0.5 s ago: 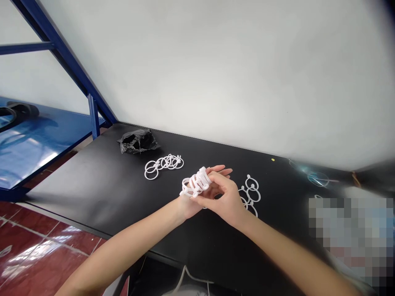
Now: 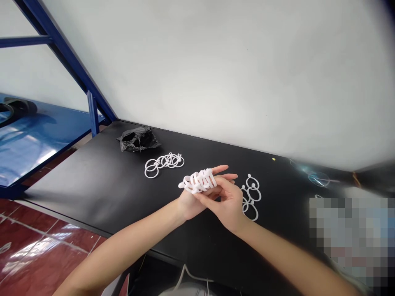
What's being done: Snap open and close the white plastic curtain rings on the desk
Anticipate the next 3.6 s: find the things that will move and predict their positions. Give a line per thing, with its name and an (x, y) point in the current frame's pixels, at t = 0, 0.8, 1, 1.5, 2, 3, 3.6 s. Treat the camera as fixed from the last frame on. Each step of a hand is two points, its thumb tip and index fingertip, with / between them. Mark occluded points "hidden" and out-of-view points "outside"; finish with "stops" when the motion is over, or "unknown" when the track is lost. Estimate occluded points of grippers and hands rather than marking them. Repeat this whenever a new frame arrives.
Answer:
bunch of white plastic curtain rings: (199, 182) (205, 174) (209, 179) (208, 186) (207, 184) (205, 185) (203, 183)
left hand: (212, 175)/(226, 168) (212, 174)/(220, 165) (213, 183)/(219, 172) (210, 193)/(211, 187) (205, 189)/(211, 186) (208, 181)/(206, 182) (205, 181)/(205, 181)
right hand: (194, 194)/(201, 189) (200, 189)/(201, 184) (202, 190)/(205, 194) (206, 190)/(201, 202) (198, 197)/(200, 206) (209, 184)/(213, 191) (209, 176)/(214, 193)

